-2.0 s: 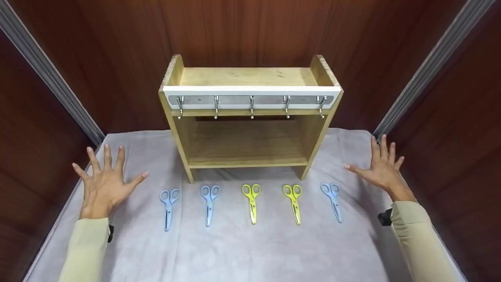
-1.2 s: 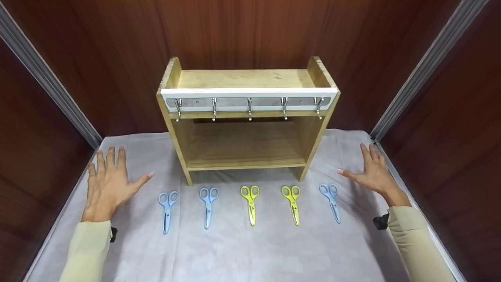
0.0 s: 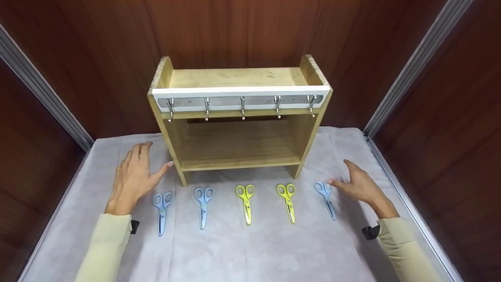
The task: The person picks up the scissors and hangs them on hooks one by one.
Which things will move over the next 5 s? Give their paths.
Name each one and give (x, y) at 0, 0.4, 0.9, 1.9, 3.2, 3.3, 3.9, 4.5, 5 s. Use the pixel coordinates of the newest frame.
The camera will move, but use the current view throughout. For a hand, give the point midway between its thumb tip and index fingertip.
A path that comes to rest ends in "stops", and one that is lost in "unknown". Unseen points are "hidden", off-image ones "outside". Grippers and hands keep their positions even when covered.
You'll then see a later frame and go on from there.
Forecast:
light blue scissors: (326, 197) (326, 197) (326, 197) (324, 192) (324, 182) (322, 180) (310, 168) (311, 147) (312, 136)
left hand: (165, 150) (172, 143) (178, 139) stops
right hand: (341, 167) (336, 175) (334, 183) (329, 198) (333, 186) (328, 182) (314, 166) (314, 146) (314, 135)

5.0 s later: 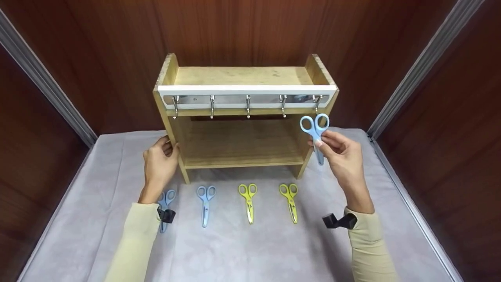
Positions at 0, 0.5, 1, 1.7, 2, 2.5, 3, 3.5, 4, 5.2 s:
light blue scissors: (317, 136) (313, 132) (311, 130) stops
right hand: (319, 135) (315, 131) (313, 130) (313, 131) (315, 136) (313, 151) (306, 169) (291, 192) (288, 200) (294, 199)

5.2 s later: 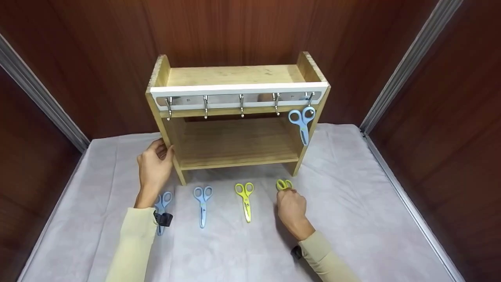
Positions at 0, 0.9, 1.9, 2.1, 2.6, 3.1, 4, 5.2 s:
yellow scissors: (286, 190) (282, 173) (278, 145) (275, 139) (271, 132) (272, 130) stops
right hand: (290, 196) (288, 176) (279, 145) (276, 140) (272, 132) (273, 129) (276, 129) (315, 140)

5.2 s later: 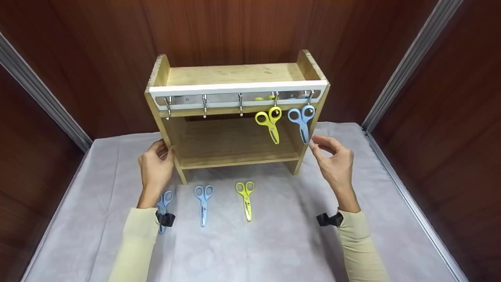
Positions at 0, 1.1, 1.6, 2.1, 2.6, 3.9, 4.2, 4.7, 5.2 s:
yellow scissors: (247, 199) (247, 199) (247, 199) (247, 199) (246, 194) (242, 184) (246, 182) (246, 162) (239, 143)
left hand: (175, 141) (199, 164) (231, 175) (253, 189) (251, 192) (251, 194) (252, 182) (252, 163) (246, 147)

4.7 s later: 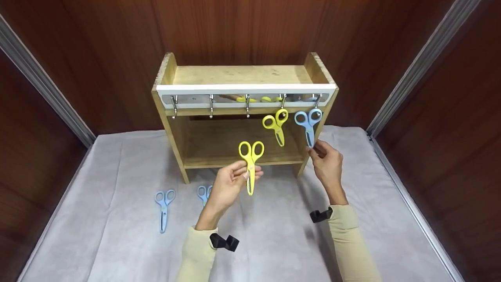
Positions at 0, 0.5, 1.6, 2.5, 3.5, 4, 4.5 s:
yellow scissors: (251, 164) (244, 145) (242, 132) (245, 130) stops
left hand: (256, 165) (251, 148) (249, 134) (247, 136) (220, 174) (212, 190) (208, 195)

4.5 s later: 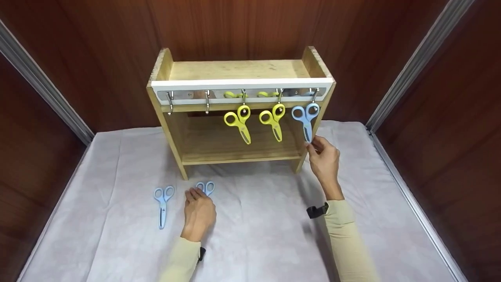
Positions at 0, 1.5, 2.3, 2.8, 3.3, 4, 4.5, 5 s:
light blue scissors: (204, 196) (201, 194) (199, 175) (203, 169) (200, 156) (203, 140) (200, 132) (202, 128)
left hand: (206, 191) (207, 188) (206, 181) (207, 176) (205, 159) (214, 137) (211, 129) (212, 125)

